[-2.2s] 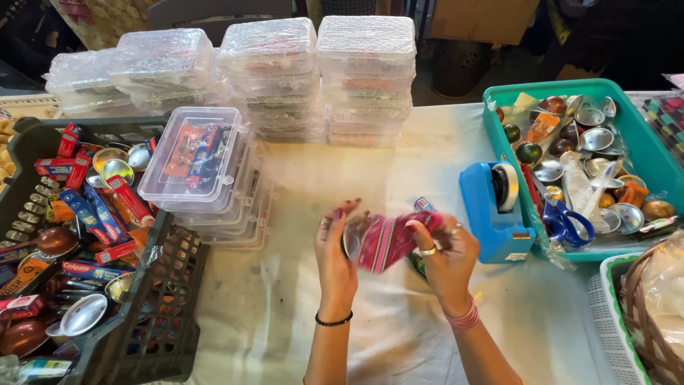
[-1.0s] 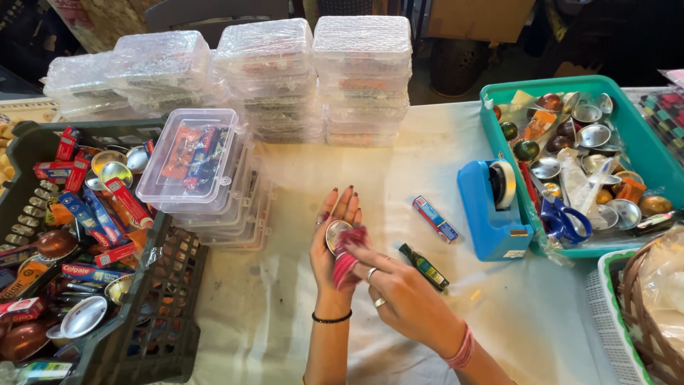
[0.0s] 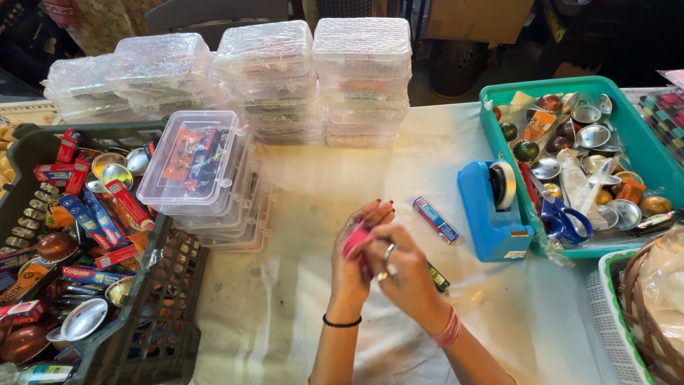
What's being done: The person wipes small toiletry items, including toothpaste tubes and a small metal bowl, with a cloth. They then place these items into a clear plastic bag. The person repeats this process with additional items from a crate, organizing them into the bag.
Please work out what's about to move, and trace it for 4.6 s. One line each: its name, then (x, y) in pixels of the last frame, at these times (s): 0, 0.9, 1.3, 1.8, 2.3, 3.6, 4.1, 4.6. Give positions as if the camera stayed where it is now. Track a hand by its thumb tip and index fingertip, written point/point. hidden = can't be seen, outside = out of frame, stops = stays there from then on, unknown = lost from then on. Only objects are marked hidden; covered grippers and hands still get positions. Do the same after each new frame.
red striped cloth: (359, 242) (375, 216) (378, 204) (370, 219) (372, 225) (374, 218) (399, 216) (393, 215)
small metal bowl: (358, 237) (373, 227) (376, 211) (367, 208) (368, 212) (366, 210) (390, 218) (382, 213)
left hand: (356, 218)/(375, 204) (364, 222)/(370, 215) (374, 225)/(383, 215) (354, 217)/(358, 192) (360, 221)/(362, 200) (358, 215)/(363, 192) (390, 234)/(385, 203) (385, 229)/(376, 199)
right hand: (370, 256)/(364, 247) (391, 237)/(384, 218) (391, 228)/(383, 207) (377, 234)/(379, 222) (382, 232)/(383, 227) (374, 238)/(382, 229) (407, 215)/(402, 207) (400, 221)/(398, 206)

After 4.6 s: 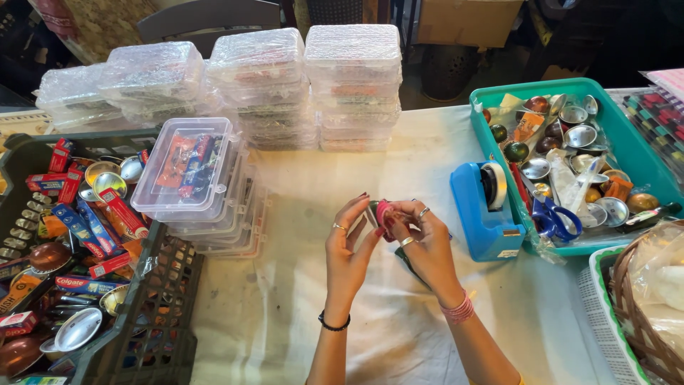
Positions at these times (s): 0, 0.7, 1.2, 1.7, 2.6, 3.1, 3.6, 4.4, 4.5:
red striped cloth: (386, 217) (392, 212) (437, 213) (419, 225) (442, 229) stops
small metal bowl: (374, 215) (380, 221) (364, 241) (361, 246) (366, 245) (357, 236) (349, 237) (358, 234) (358, 234)
blue and red toothpaste box: (425, 217) (425, 217) (425, 217) (394, 234) (391, 234) (387, 239) (382, 253) stops
small dark green bottle: (409, 263) (409, 263) (409, 263) (416, 268) (379, 238) (374, 239) stops
left hand: (378, 231)/(368, 201) (384, 236)/(379, 203) (374, 256)/(371, 235) (440, 294)/(393, 229) (368, 260)/(357, 230) (359, 252)/(347, 221) (353, 261)/(339, 221) (420, 302)/(404, 256) (422, 301)/(404, 257)
right hand: (392, 222)/(390, 207) (400, 214)/(390, 208) (435, 212)/(436, 201) (419, 227)/(416, 220) (407, 249)/(399, 228) (395, 256)/(395, 242) (392, 258)/(385, 226) (646, 298)/outside outside

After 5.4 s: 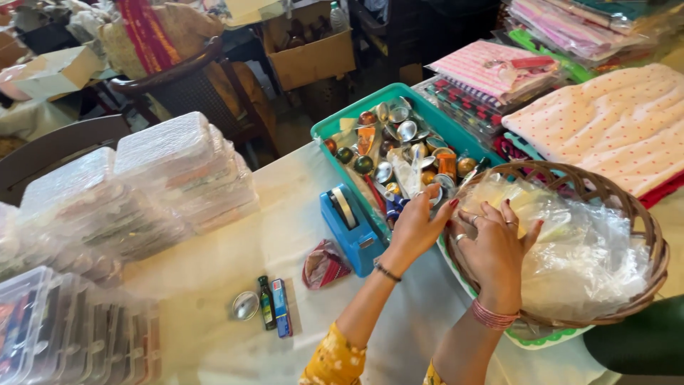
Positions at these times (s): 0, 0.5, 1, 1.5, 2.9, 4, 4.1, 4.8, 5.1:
clear plastic bag: (486, 209) (423, 191) (241, 294) (197, 291) (232, 262) (232, 266) (231, 265) (230, 261) (247, 284)
left hand: (453, 205)/(436, 182) (382, 187)/(396, 188) (177, 311)/(192, 306) (163, 330)/(166, 325) (228, 293)/(225, 294) (220, 296)/(223, 288) stops
right hand: (463, 234)/(461, 214) (468, 231)/(463, 220) (372, 220)/(387, 203) (232, 311)/(248, 274) (261, 284)/(263, 279) (264, 281)/(262, 269) (264, 280)/(264, 267) (272, 265)/(269, 267) (270, 266)/(267, 267)

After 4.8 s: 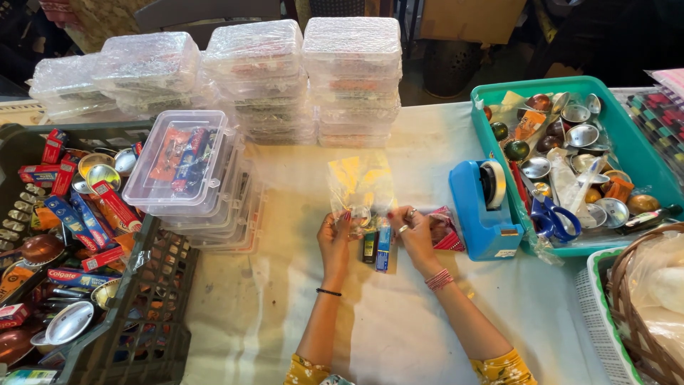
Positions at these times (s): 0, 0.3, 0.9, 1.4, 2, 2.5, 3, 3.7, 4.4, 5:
blue and red toothpaste box: (383, 248) (383, 248) (385, 243) (413, 215) (422, 230) stops
small dark green bottle: (369, 243) (369, 243) (374, 241) (400, 211) (438, 194) (438, 197) (439, 211) (449, 209) (447, 211) (445, 213)
clear plastic bag: (361, 190) (369, 218) (331, 204) (372, 216) (377, 228) (386, 246) (388, 235) stops
left hand: (347, 218)/(348, 213) (344, 217)/(348, 213) (327, 219)/(323, 212) (362, 228)/(362, 225) (372, 230)/(382, 234) (385, 240)/(385, 237) (384, 227)/(372, 226) stops
right hand: (399, 212)/(393, 212) (397, 212)/(391, 212) (368, 248)/(370, 231) (384, 234)/(390, 220) (444, 203)/(462, 167) (441, 208)/(476, 174) (439, 227)/(485, 187) (445, 225)/(492, 183) (441, 227)/(489, 186) (440, 228)/(482, 184)

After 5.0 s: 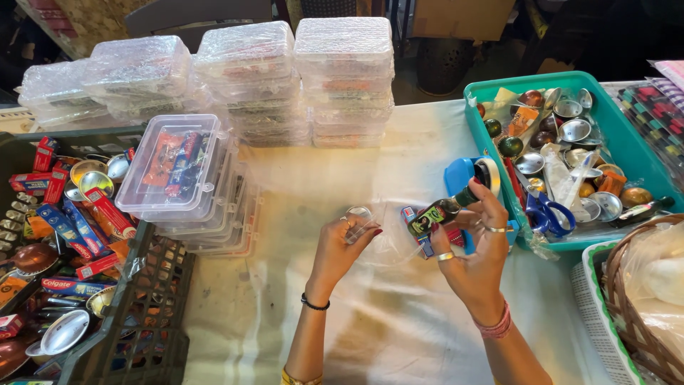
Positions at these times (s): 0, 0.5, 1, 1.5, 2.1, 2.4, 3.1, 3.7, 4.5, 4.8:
blue and red toothpaste box: (418, 233) (418, 233) (418, 233) (418, 233) (418, 233) (418, 233) (407, 222) (406, 212) (439, 202) (420, 211)
small dark green bottle: (439, 213) (431, 212) (412, 227) (409, 220) (378, 264) (360, 250) (335, 233) (341, 231) (365, 240) (367, 242)
clear plastic bag: (386, 238) (387, 240) (389, 256) (393, 258) (398, 276) (375, 255) (351, 238) (358, 235) (380, 250) (381, 251)
left hand: (376, 230)/(371, 226) (377, 232)/(372, 228) (386, 252)/(393, 240) (390, 252)/(398, 239) (396, 251)/(402, 253) (377, 236)/(384, 235) (347, 224)/(352, 219) (354, 225)/(357, 220) (381, 240)/(385, 234) (384, 245)/(389, 236)
right hand: (434, 229)/(476, 184) (426, 226)/(458, 179) (420, 230)/(430, 195) (420, 222)/(440, 186) (396, 232)/(395, 232) (414, 217)/(416, 217) (418, 219)/(423, 216) (410, 222)/(417, 203) (439, 213)/(481, 180) (417, 224)/(456, 195)

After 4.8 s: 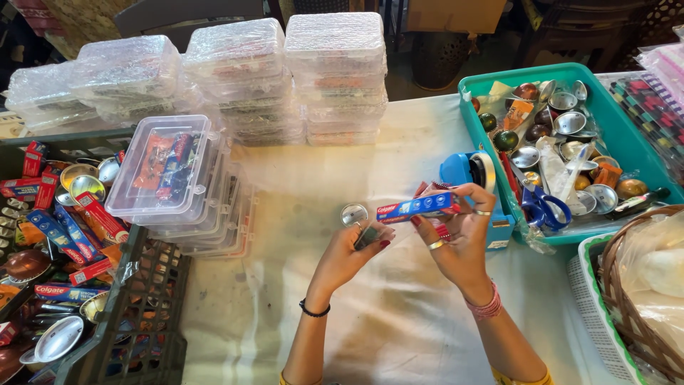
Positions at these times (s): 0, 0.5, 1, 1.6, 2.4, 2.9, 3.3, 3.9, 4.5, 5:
small metal bowl: (354, 215) (354, 215) (354, 215) (354, 215) (354, 215) (354, 215) (354, 215) (330, 204) (346, 207) (392, 180)
blue and red toothpaste box: (418, 207) (411, 215) (380, 244) (332, 234) (359, 227) (329, 217) (313, 224) (325, 232) (326, 233) (350, 236)
small dark green bottle: (366, 238) (367, 257) (356, 253) (312, 241) (346, 241) (329, 238) (307, 239) (319, 242) (320, 241) (342, 241)
clear plastic bag: (381, 248) (385, 260) (376, 256) (323, 232) (358, 218) (331, 216) (318, 226) (337, 224) (337, 229) (357, 235)
left hand: (383, 242)/(388, 233) (385, 248)/(394, 234) (375, 238)/(381, 231) (311, 216)/(315, 205) (325, 208)/(340, 199) (301, 206)/(312, 194) (307, 212)/(303, 197) (333, 222)/(328, 206) (332, 224)/(330, 208) (358, 231)/(356, 215)
right hand: (416, 220)/(455, 190) (412, 224)/(424, 182) (395, 218)/(399, 207) (359, 249)/(362, 209) (364, 251)/(361, 218) (364, 249)/(374, 217) (356, 250)/(363, 206) (364, 209)/(367, 199) (361, 216)/(357, 194) (412, 181)/(430, 156)

